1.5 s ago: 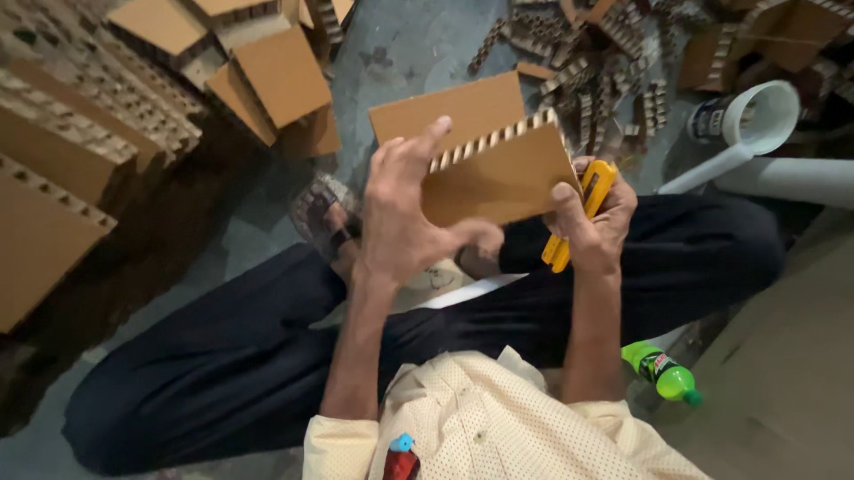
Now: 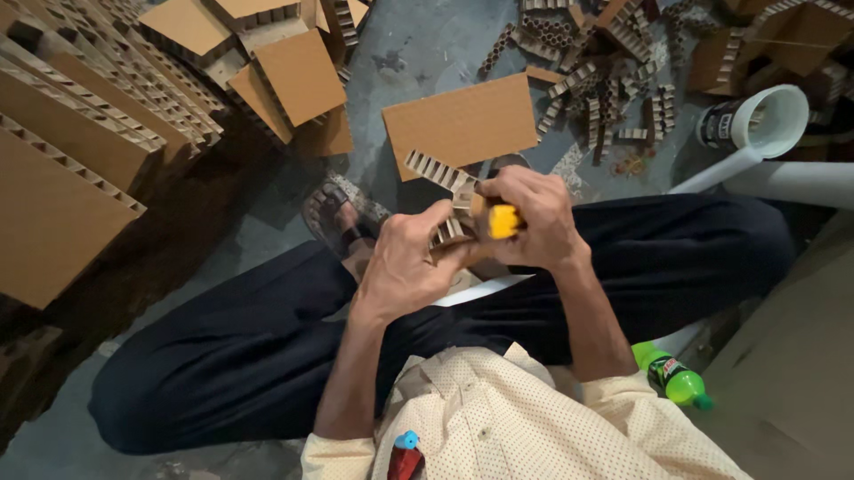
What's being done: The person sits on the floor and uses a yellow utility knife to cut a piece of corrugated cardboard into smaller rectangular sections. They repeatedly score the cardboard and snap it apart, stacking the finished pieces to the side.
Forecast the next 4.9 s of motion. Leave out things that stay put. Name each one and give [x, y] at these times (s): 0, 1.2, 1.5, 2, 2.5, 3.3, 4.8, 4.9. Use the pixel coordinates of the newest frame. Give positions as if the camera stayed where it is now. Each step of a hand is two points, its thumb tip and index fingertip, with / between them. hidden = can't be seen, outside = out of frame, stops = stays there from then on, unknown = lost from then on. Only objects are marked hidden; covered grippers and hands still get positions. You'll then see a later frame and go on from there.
yellow utility knife: [502, 220] [511, 146] [483, 136] [474, 130] [477, 178] [497, 198] [483, 135] [482, 134]
left hand: [470, 246]/[460, 227] [454, 182]/[432, 85] [443, 168]/[435, 88] [442, 143]/[438, 88] [448, 165]/[436, 86] [453, 180]/[459, 105] [453, 162]/[454, 101] [455, 161]/[454, 101]
right hand: [478, 225]/[490, 195] [503, 157]/[511, 119] [475, 141]/[487, 100] [471, 138]/[474, 102] [474, 188]/[478, 156] [489, 206]/[498, 172] [477, 142]/[484, 109] [477, 142]/[484, 109]

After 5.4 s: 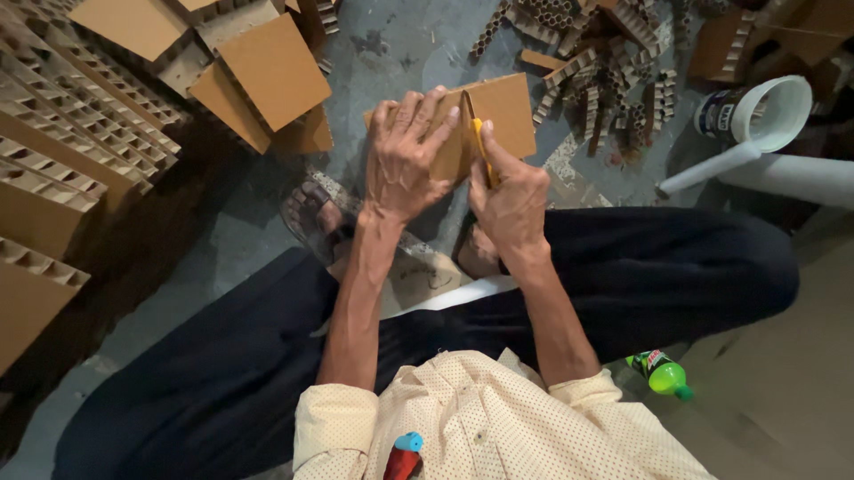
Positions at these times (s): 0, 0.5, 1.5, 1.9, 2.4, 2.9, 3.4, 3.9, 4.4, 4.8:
yellow utility knife: [482, 147] [480, 138] [488, 194] [491, 203] [486, 196] [486, 194] [489, 204] [491, 149] [485, 138] [493, 204]
right hand: [477, 159]/[485, 118] [476, 148]/[477, 111] [482, 200]/[489, 164] [483, 209]/[490, 173] [484, 208]/[490, 175] [486, 202]/[494, 171] [486, 212]/[495, 182] [486, 156]/[495, 118] [479, 146]/[484, 113] [485, 212]/[492, 179]

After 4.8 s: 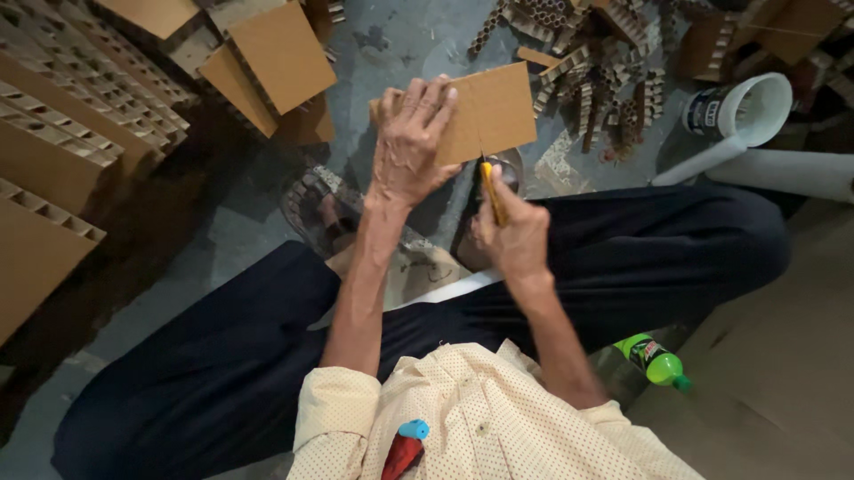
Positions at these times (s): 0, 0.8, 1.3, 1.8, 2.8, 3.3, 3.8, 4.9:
yellow utility knife: [491, 188] [576, 205] [583, 191] [535, 224] [539, 147] [472, 132] [467, 127] [467, 201]
honeycomb cardboard piece: [455, 117] [486, 191] [472, 201] [473, 230] [253, 63] stops
left hand: [453, 166]/[449, 91] [482, 218]/[451, 159] [490, 219]/[462, 218] [504, 257]/[491, 230] [452, 181]/[410, 71] [435, 164]/[427, 79] [429, 152]/[431, 86] [432, 145]/[433, 63]
right hand: [483, 195]/[490, 163] [562, 180]/[552, 170] [542, 176]/[539, 170] [490, 222]/[504, 195] [515, 153]/[531, 121] [467, 142]/[472, 109] [466, 136]/[465, 110] [463, 205]/[466, 171]

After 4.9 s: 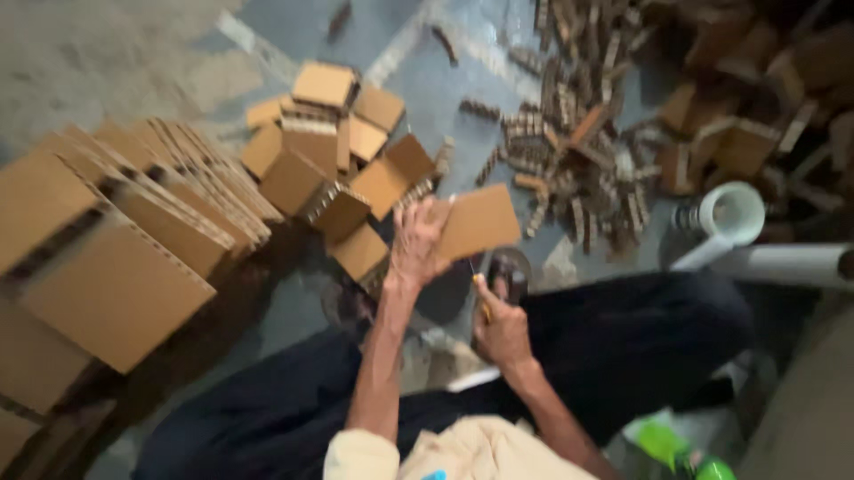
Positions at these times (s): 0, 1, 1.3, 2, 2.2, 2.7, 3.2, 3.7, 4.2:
yellow utility knife: [482, 299] [485, 241] [485, 241] [483, 233] [479, 223] [479, 238] [487, 259] [484, 270] [496, 293]
left hand: [451, 254]/[448, 195] [460, 266]/[462, 214] [462, 265]/[462, 214] [461, 263]/[461, 211] [457, 254]/[462, 213] [461, 258]/[453, 209] stops
right hand: [479, 302]/[480, 273] [482, 249]/[483, 222] [482, 247]/[483, 221] [483, 243]/[482, 219] [481, 233]/[478, 213] [483, 250]/[480, 228] [489, 273]/[486, 250] [485, 284]/[485, 258] [496, 300]/[502, 272]

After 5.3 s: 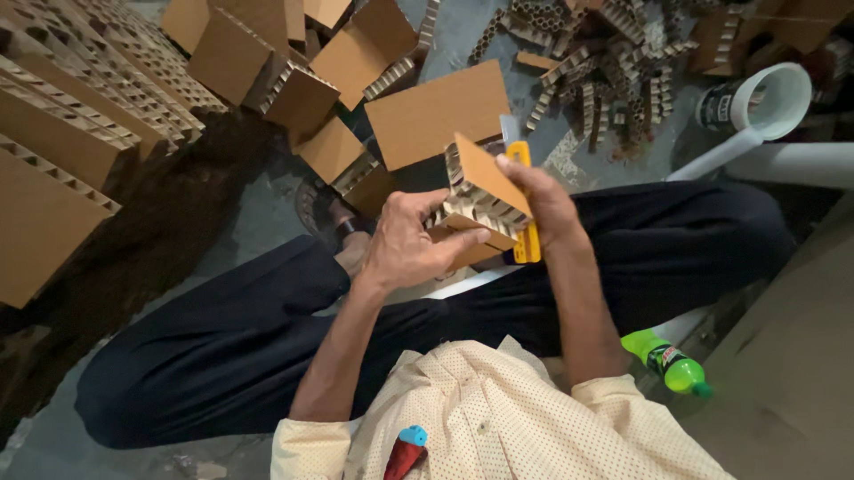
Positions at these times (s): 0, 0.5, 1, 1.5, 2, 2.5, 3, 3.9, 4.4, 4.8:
yellow utility knife: [522, 200] [502, 203] [626, 138] [594, 127] [462, 135] [456, 136] [456, 137] [485, 196] [469, 139] [470, 138]
honeycomb cardboard piece: [478, 207] [454, 211] [465, 190] [366, 55] stops
left hand: [479, 236]/[477, 208] [461, 200]/[459, 194] [462, 229]/[451, 182] [342, 102]/[250, 55] [432, 168]/[422, 98] [432, 174]/[424, 102] [432, 178]/[424, 104] [442, 177]/[446, 111] [445, 160]/[444, 111] [445, 159]/[443, 112]
right hand: [511, 158]/[495, 170] [472, 216]/[475, 180] [618, 115]/[602, 126] [568, 113]/[569, 109] [463, 148]/[467, 116] [455, 145]/[457, 117] [459, 148]/[456, 127] [477, 205]/[486, 170] [463, 149]/[469, 113] [465, 149]/[470, 114]

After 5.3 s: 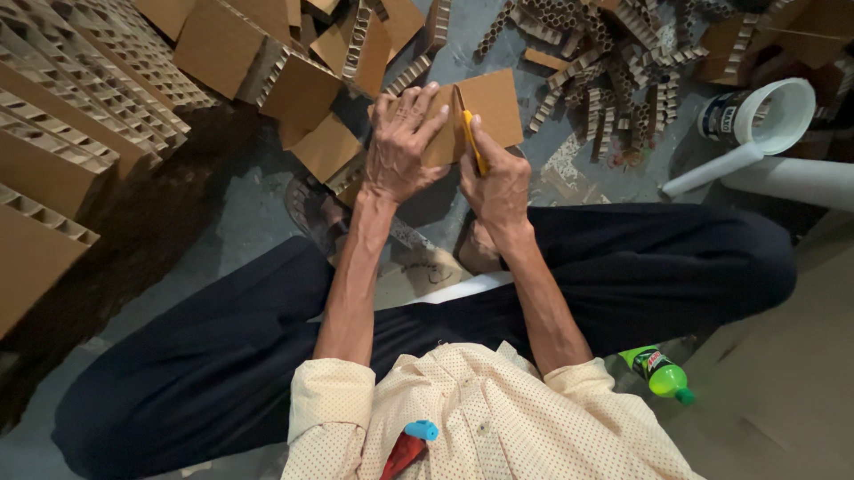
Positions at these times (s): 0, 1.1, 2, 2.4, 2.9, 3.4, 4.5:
yellow utility knife: [472, 139] [466, 128] [477, 182] [477, 190] [481, 205] [471, 133] [468, 127]
right hand: [467, 149]/[473, 114] [467, 146]/[469, 112] [475, 194]/[476, 161] [479, 205]/[482, 172] [478, 220]/[480, 190] [468, 146]/[473, 106] [473, 144]/[468, 112]

